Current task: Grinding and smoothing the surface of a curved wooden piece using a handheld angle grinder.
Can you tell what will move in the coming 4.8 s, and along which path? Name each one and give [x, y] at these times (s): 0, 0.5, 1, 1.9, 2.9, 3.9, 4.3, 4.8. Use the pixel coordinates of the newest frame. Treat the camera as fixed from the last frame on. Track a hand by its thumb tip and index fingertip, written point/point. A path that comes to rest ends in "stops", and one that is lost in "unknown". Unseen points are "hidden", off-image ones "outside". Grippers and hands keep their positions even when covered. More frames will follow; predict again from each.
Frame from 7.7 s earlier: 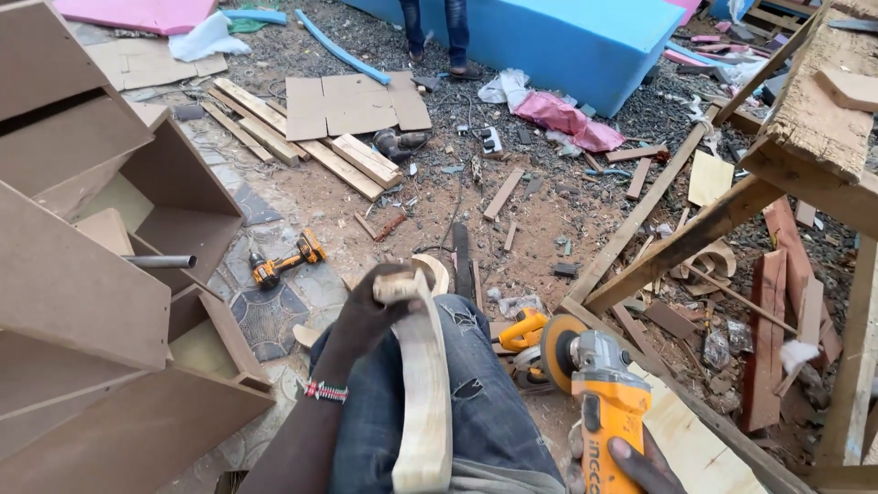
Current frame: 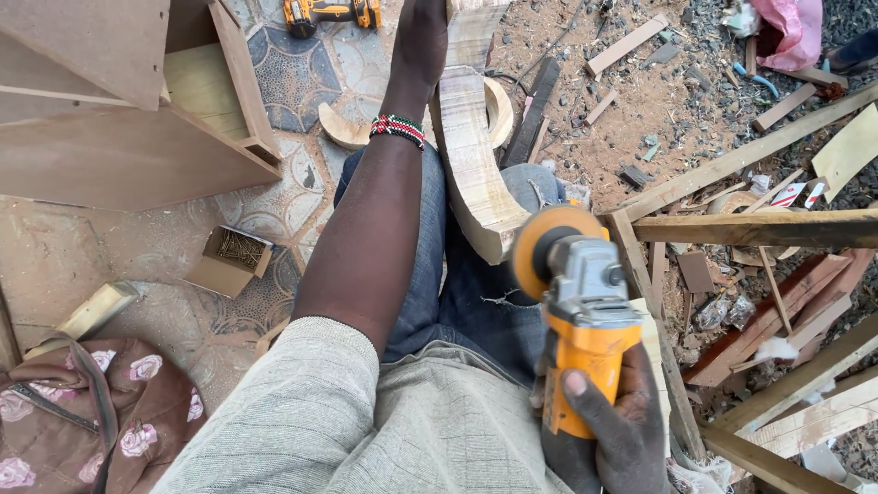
orange angle grinder: [587, 329] [578, 335] [580, 336] [566, 331] [608, 344] [560, 345] [565, 351] [553, 349]
right hand: [571, 372]/[575, 319] [563, 377]/[571, 316] [567, 374]/[571, 320] [557, 380]/[564, 307] [597, 381]/[605, 327] [551, 389]/[557, 328] stops

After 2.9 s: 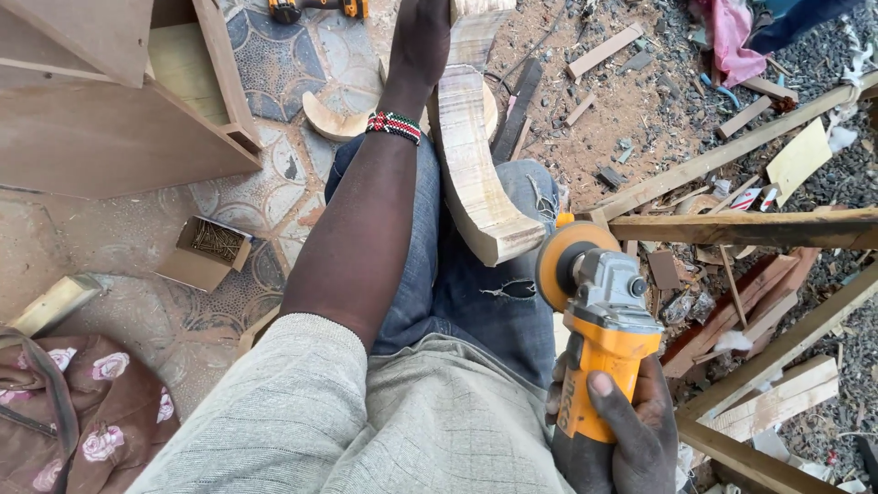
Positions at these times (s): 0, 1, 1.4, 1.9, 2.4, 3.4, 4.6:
orange angle grinder: [605, 336] [561, 338] [565, 343] [553, 342] [554, 343] [566, 315] [617, 332]
large curved wooden piece: hidden [460, 144] [463, 147] [463, 143] [466, 144] [461, 131] [505, 126]
right hand: [597, 372]/[600, 321] [556, 380]/[556, 322] [557, 383]/[560, 322] [550, 382]/[554, 321] [550, 382]/[552, 330] [562, 356]/[559, 295] [607, 372]/[597, 315]

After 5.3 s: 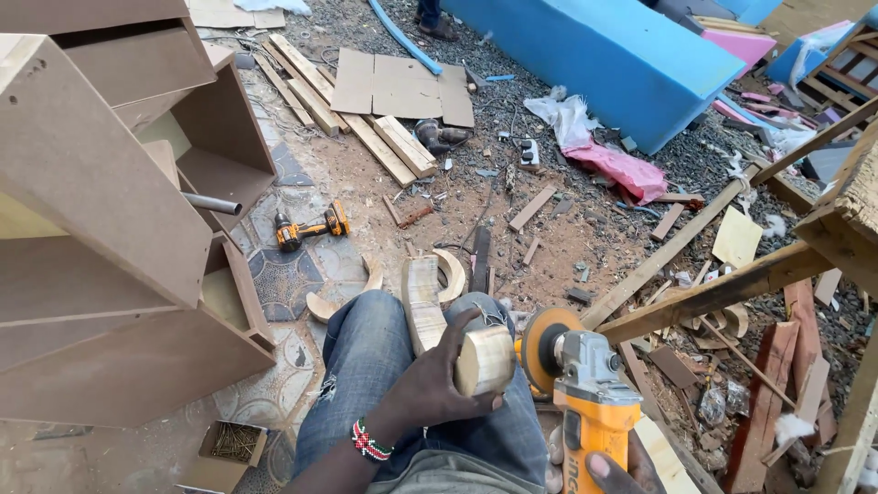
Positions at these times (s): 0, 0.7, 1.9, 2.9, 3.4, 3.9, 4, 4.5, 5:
orange angle grinder: [594, 405] [584, 426] [575, 423] [545, 430] [564, 420] [585, 423] [566, 433] [548, 439] [562, 423]
left hand: [499, 403]/[483, 318] [508, 395]/[496, 346] [506, 400]/[496, 344] [498, 410]/[490, 349] [499, 408]/[494, 353] [500, 407]/[500, 355] [506, 410]/[500, 356] [500, 411]/[495, 358] [500, 410]/[493, 358]
right hand: [594, 449]/[564, 399] [589, 453]/[570, 409] [581, 444]/[561, 406] [558, 450]/[542, 409] [577, 446]/[557, 412] [591, 451]/[575, 413] [575, 461]/[561, 416] [564, 459]/[546, 412] [578, 448]/[550, 421]

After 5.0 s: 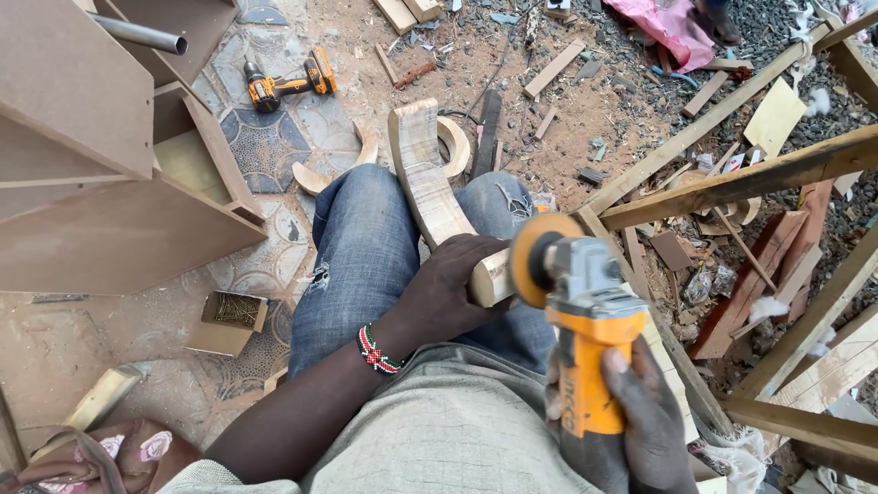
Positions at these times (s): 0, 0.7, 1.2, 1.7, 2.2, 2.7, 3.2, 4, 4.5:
orange angle grinder: [593, 327] [604, 326] [587, 334] [610, 323] [604, 321] [581, 332] [595, 323] [617, 331] [592, 332]
large curved wooden piece: [440, 214] [444, 211] [445, 210] [440, 209] [442, 209] [440, 210] [437, 205] [440, 232] [436, 222]
left hand: [513, 302]/[512, 248] [518, 295]/[514, 239] [514, 298]/[515, 234] [522, 290]/[515, 233] [517, 295]/[514, 237] [514, 302]/[514, 244] [510, 301]/[504, 239] [516, 294]/[494, 236] [511, 295]/[510, 242]
right hand: [612, 355]/[576, 322] [618, 353]/[584, 314] [610, 365]/[577, 320] [630, 348]/[592, 321] [621, 347]/[589, 308] [604, 359]/[577, 307] [613, 351]/[583, 309] [644, 357]/[602, 307] [616, 354]/[567, 320]

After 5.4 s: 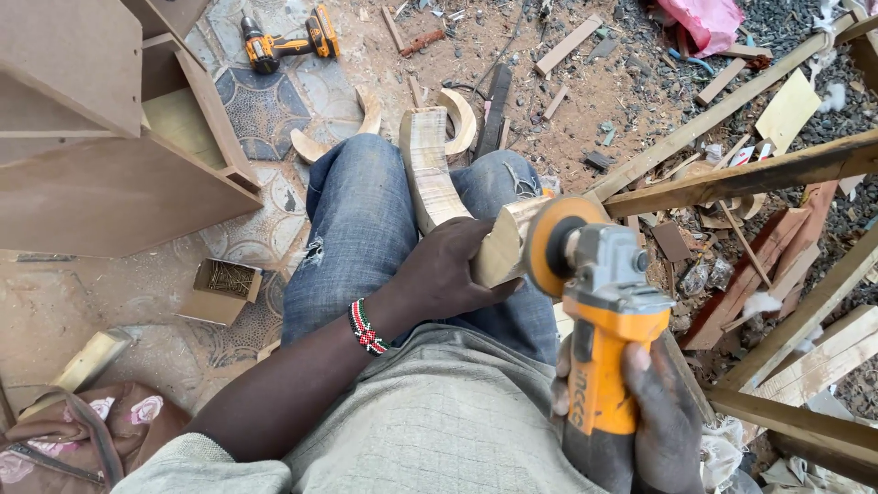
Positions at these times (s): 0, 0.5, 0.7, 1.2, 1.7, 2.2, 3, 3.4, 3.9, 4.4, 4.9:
orange angle grinder: [608, 324] [593, 330] [612, 321] [614, 317] [598, 320] [575, 323] [615, 321] [597, 325] [612, 328] [610, 328] [599, 336]
left hand: [518, 284]/[505, 240] [507, 294]/[503, 237] [508, 293]/[503, 241] [507, 294]/[501, 244] [506, 296]/[502, 241] [502, 300]/[505, 242] [502, 299]/[493, 251] stops
right hand: [633, 349]/[587, 313] [619, 355]/[582, 306] [640, 345]/[600, 298] [639, 340]/[599, 297] [626, 345]/[587, 296] [595, 357]/[567, 295] [649, 335]/[592, 308] [626, 347]/[579, 303] [642, 346]/[594, 310] [640, 347]/[591, 309] [630, 359]/[579, 319]

